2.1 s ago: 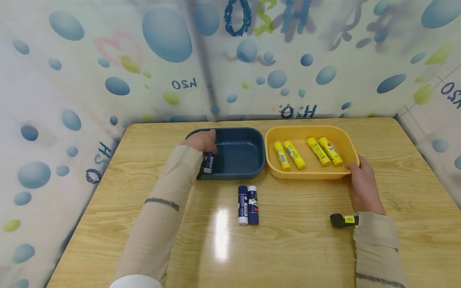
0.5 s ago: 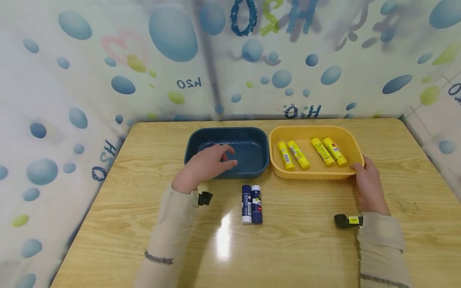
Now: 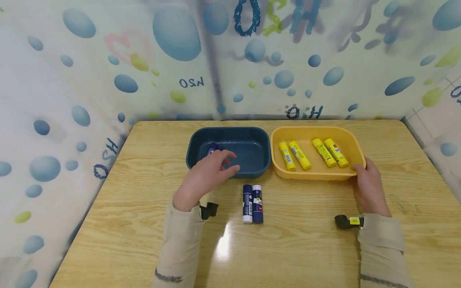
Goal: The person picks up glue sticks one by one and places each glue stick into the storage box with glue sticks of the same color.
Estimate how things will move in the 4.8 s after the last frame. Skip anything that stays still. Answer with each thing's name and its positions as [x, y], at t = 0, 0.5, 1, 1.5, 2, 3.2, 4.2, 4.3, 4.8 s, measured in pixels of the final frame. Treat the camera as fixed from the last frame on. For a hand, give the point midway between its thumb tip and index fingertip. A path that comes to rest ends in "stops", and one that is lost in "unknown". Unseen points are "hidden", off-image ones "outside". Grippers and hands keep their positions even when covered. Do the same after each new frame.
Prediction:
dark blue glue stick with white base: [248, 203] [248, 203] [248, 203] [248, 203] [248, 204] [236, 203] [233, 199] [233, 199] [226, 178]
left hand: [235, 165] [242, 177] [246, 189] [247, 192] [246, 192] [239, 192] [238, 189] [238, 187] [230, 166]

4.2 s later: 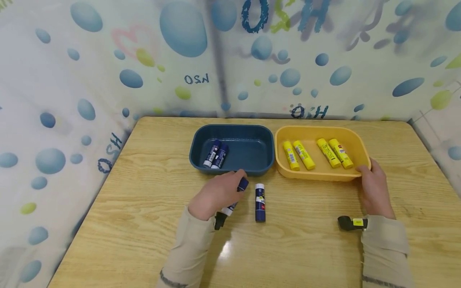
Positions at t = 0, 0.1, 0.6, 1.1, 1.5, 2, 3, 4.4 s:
dark blue glue stick with white base: [236, 197] [236, 196] [230, 176] [227, 153] [226, 148] [229, 146] [230, 155] [227, 156]
left hand: [241, 187] [241, 185] [234, 164] [230, 142] [231, 137] [233, 135] [231, 142] [238, 145]

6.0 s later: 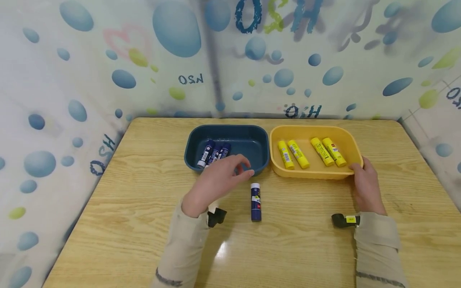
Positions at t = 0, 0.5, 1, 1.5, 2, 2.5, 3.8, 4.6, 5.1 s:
dark blue glue stick with colorful label: [256, 202] [256, 202] [256, 202] [257, 203] [254, 204] [252, 203] [253, 201] [245, 185] [237, 168]
left hand: [248, 172] [255, 184] [255, 190] [256, 191] [254, 193] [253, 193] [256, 191] [249, 175] [241, 157]

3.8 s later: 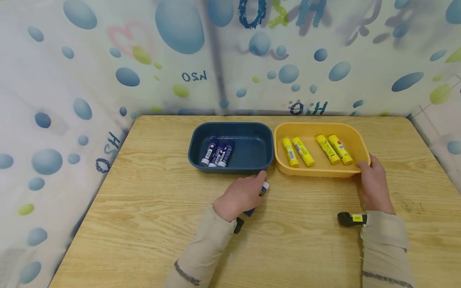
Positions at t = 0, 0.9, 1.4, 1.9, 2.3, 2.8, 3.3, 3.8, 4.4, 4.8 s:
dark blue glue stick with colorful label: [257, 199] [249, 184] [241, 166] [238, 151] [233, 143] [234, 144] [238, 145] [237, 148] [236, 152] [236, 152]
left hand: [260, 189] [253, 173] [245, 155] [241, 140] [238, 131] [239, 135] [237, 136] [238, 138] stops

